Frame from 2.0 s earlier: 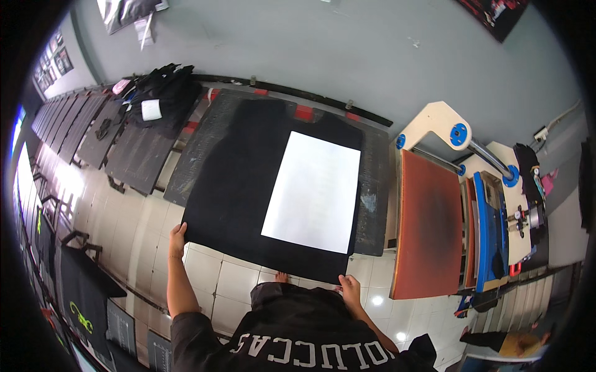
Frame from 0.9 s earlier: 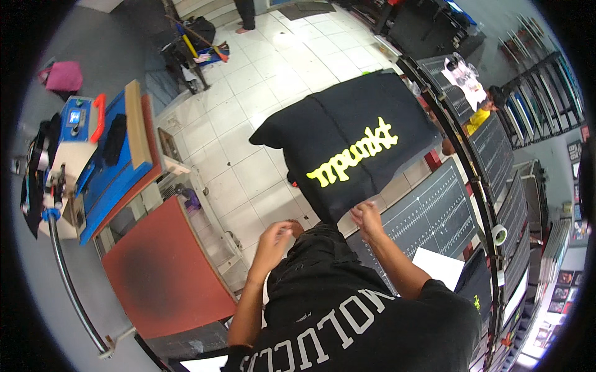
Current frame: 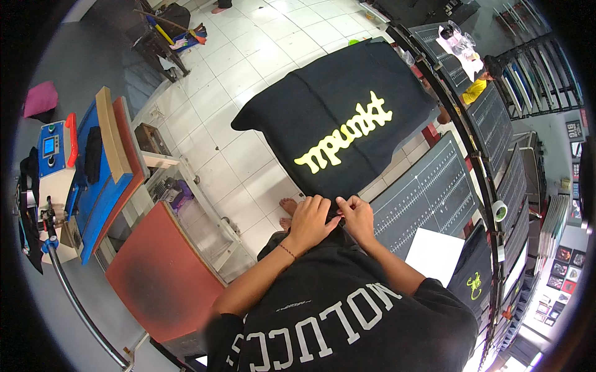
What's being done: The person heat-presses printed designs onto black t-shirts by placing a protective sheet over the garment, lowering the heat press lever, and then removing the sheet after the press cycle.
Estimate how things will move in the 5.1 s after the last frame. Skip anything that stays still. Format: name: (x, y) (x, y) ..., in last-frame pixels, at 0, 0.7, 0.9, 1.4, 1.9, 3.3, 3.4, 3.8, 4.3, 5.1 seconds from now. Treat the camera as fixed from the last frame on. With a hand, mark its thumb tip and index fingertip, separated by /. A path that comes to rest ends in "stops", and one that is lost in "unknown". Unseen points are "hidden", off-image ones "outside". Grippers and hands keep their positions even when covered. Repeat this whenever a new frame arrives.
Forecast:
black shirt with neon lettering: (337, 116) (342, 118) (342, 117) (342, 114) (338, 122) (163, 256) (129, 301) (133, 315) (159, 319) (185, 281)
left hand: (336, 217)/(328, 208) (334, 212)/(331, 203) (336, 209)/(333, 202) (340, 197)/(336, 197) (276, 184)/(276, 184) (153, 331)/(133, 312) outside unknown
right hand: (339, 199)/(344, 211) (341, 204)/(340, 206) (342, 203)/(340, 207) (348, 199)/(355, 190) (302, 207)/(303, 189) outside unknown

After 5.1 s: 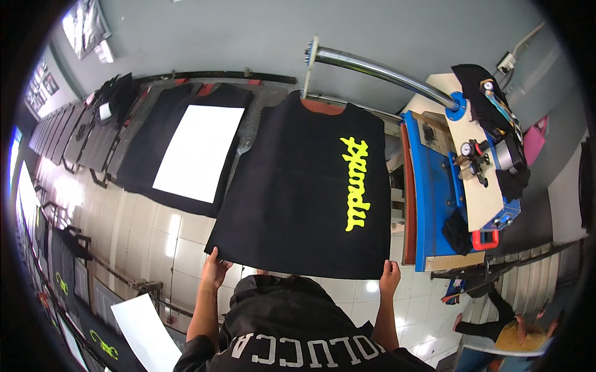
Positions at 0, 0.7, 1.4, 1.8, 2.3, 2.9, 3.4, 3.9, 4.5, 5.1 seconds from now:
white protective sheet: (198, 153) (198, 153) (198, 153) (198, 153) (198, 153) (198, 153) (198, 153) (198, 153) (198, 153) (308, 164)
white protective sheet: (146, 335) (140, 335) (318, 204) (329, 194) (344, 187) (364, 192) (364, 192) hidden hidden hidden
left hand: (216, 247)/(225, 246) (148, 296)/(135, 290) (326, 250)/(343, 246) (303, 243)/(319, 246) (300, 228)/(324, 227) (312, 255)/(325, 236) (360, 243)/(354, 220) (374, 242)/(374, 229) (274, 217)/(263, 210) (276, 212)/(264, 202)
right hand: (388, 260)/(387, 264) (322, 210)/(322, 202) (373, 252)/(380, 247) (352, 259)/(378, 244) (478, 251)/(487, 251) (465, 240)/(474, 244) (497, 240)/(505, 230) (495, 239)/(504, 226) (489, 239)/(493, 233) (288, 206)/(293, 206)

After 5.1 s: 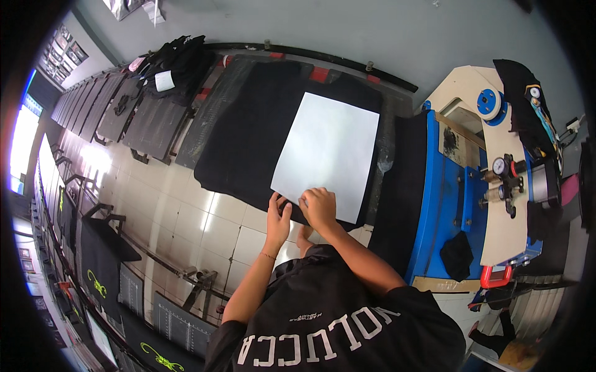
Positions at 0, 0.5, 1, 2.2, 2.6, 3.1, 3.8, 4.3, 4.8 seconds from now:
white protective sheet: (328, 155) (330, 140) (337, 134) (369, 34) (293, 128) (199, 315) (228, 358) (214, 351) (214, 351)
left hand: (288, 204)/(278, 192) (290, 180)/(284, 178) (305, 182)/(292, 162) (344, 180)/(339, 158) (261, 168)/(261, 164) (211, 358)/(212, 352) outside (263, 202)/(277, 196) (280, 208)/(297, 197)
right hand: (301, 200)/(306, 200) (305, 196)/(311, 195) (353, 159)/(358, 163) (377, 43)/(383, 45) (273, 189)/(277, 177) (304, 212)/(317, 188) (380, 235)/(387, 208) (524, 284)/(525, 278) (511, 277)/(502, 269)

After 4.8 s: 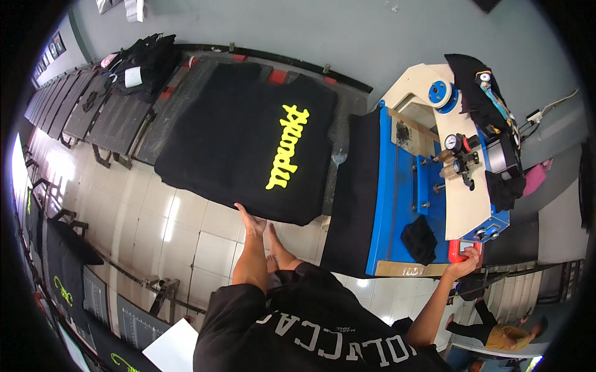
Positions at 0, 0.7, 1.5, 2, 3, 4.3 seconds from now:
black shirt with neon lettering: (354, 191) (354, 191) (354, 191) (354, 191) (354, 191) (383, 207)
blue and cream heat press head with red handle: (449, 181) (445, 179) (445, 193) (448, 188) (450, 185) (475, 197)
left hand: (234, 204)/(250, 194) (209, 211)/(221, 199) (207, 216)/(217, 207) (215, 218)/(228, 223) (308, 252)/(309, 256) (318, 252)/(315, 259)
right hand: (478, 255)/(467, 250) (472, 255)/(463, 250) (469, 256)/(460, 251) (472, 257)/(461, 250) (471, 256)/(461, 250) (493, 251)/(485, 252)

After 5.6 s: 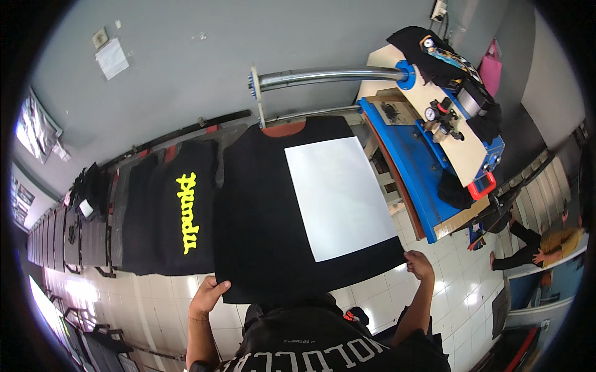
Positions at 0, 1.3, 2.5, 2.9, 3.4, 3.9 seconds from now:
black shirt with neon lettering: (298, 212) (109, 145) (156, 223) (163, 212) (168, 205) (168, 220)
white protective sheet: (340, 197) (115, 91) (177, 215) (188, 208) stops
left hand: (228, 282)/(234, 284) (47, 187)/(50, 180) (134, 276)/(140, 278) (151, 291)/(155, 292) (192, 336)/(197, 338) (155, 279)/(156, 279)
right hand: (408, 250)/(406, 257) (149, 59)/(149, 59) (248, 275)/(250, 281) (215, 190)/(219, 188) (210, 151)/(216, 141) (211, 251)/(211, 237)

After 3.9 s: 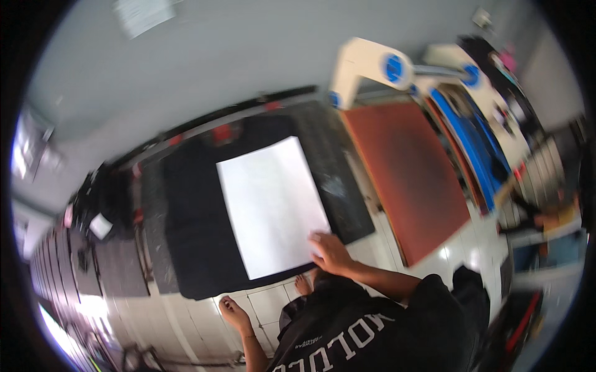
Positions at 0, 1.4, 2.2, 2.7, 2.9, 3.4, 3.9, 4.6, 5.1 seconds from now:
black shirt with neon lettering: (468, 288) (479, 321) (535, 271) (453, 134) (474, 109) (402, 175) (398, 182) (405, 176) (405, 176)
left hand: (229, 299)/(229, 299) (444, 297)/(439, 295) (475, 208)/(482, 199) outside (417, 78)/(368, 60) (360, 264)/(360, 260) (361, 279)/(360, 274) (413, 210)/(403, 196) (356, 110)/(336, 102)
right hand: (315, 249)/(315, 233) (450, 324)/(443, 323) unknown

